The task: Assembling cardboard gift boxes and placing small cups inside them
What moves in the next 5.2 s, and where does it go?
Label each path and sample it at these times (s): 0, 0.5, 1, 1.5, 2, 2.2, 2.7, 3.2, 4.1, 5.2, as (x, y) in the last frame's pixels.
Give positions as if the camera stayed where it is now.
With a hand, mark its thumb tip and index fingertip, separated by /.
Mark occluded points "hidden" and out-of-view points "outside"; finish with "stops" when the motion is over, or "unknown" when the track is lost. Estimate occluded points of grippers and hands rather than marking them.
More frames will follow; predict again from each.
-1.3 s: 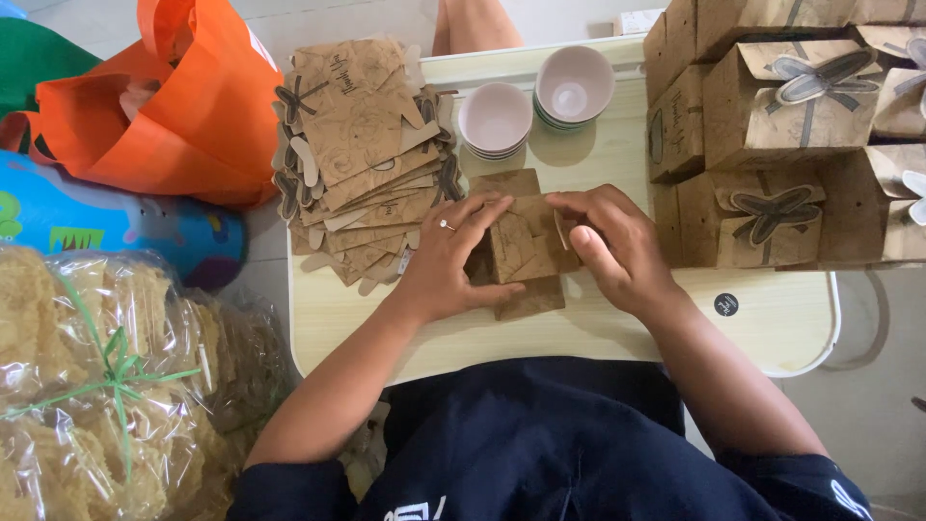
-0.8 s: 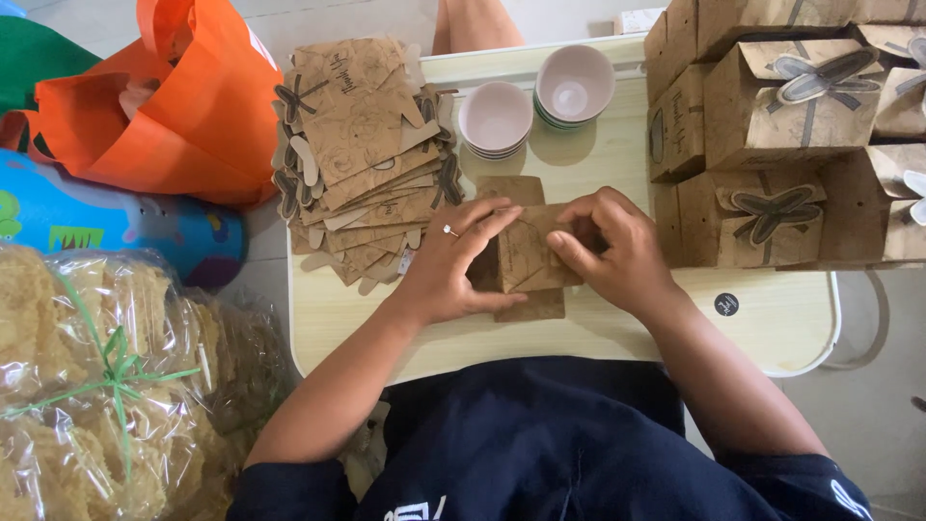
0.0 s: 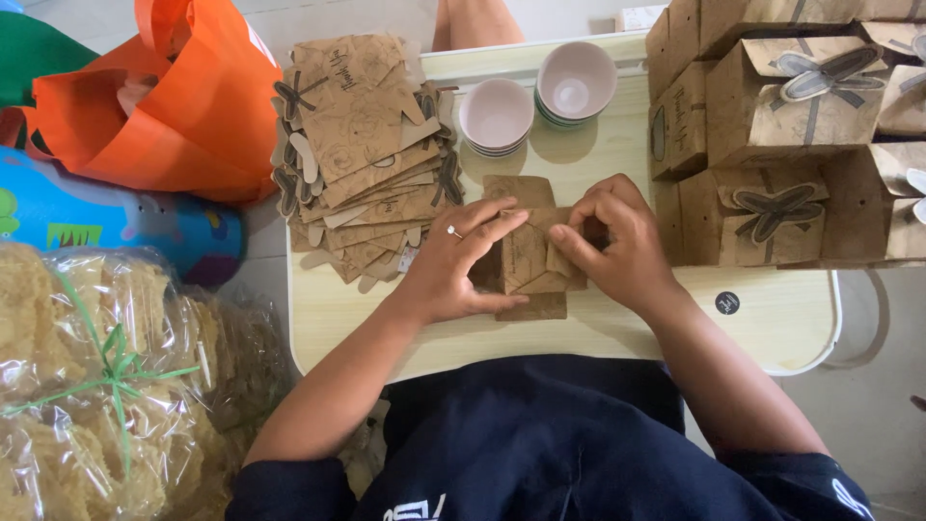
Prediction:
brown cardboard gift box with oval window: (531, 249) (531, 250) (532, 249) (531, 251) (530, 251) (529, 251) (528, 251) (527, 233) (530, 240) (505, 257)
left hand: (529, 309)/(527, 213) (527, 307)/(526, 213) (528, 308)/(527, 214) (526, 309)/(527, 213) (528, 307)/(527, 213) (528, 306)/(527, 212) (530, 307)/(526, 212) (523, 302)/(500, 201) (530, 304)/(508, 195) (480, 260)/(481, 225)
right hand: (556, 225)/(575, 222) (559, 220)/(578, 220) (549, 228)/(566, 214) (559, 225)/(560, 219) (548, 229)/(550, 216) (548, 228)/(551, 214) (544, 233)/(554, 215) (569, 213)/(571, 160) (562, 231)/(552, 195) (550, 242)/(558, 216)

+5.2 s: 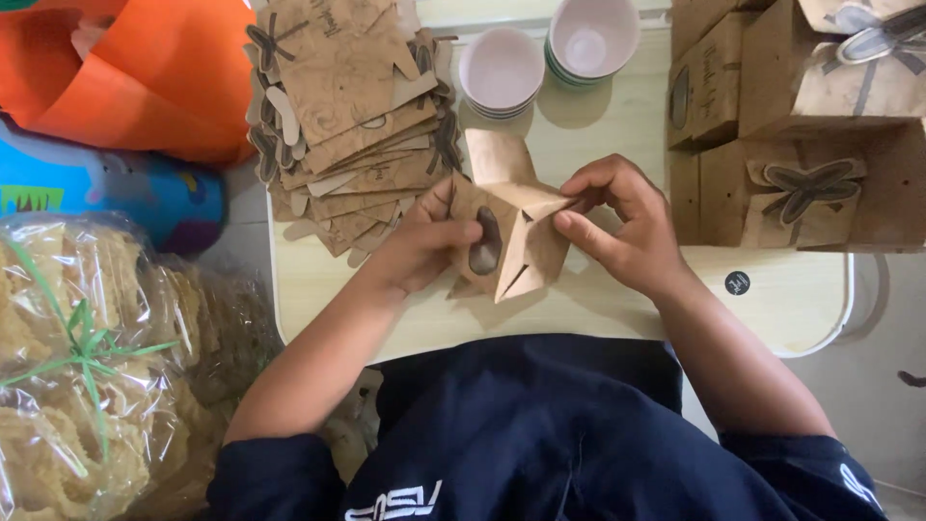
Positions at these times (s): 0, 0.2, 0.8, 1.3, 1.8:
brown cardboard gift box with oval window: (508, 232) (508, 230) (518, 231) (513, 225) (508, 209)
left hand: (480, 235)/(482, 196) (479, 213)/(493, 180) (484, 221)/(502, 189) (495, 219)/(494, 208) (477, 204)/(474, 175)
right hand: (557, 217)/(568, 188) (555, 217)/(566, 189) (551, 214)/(568, 177) (564, 199)/(569, 173) (579, 195)/(590, 149)

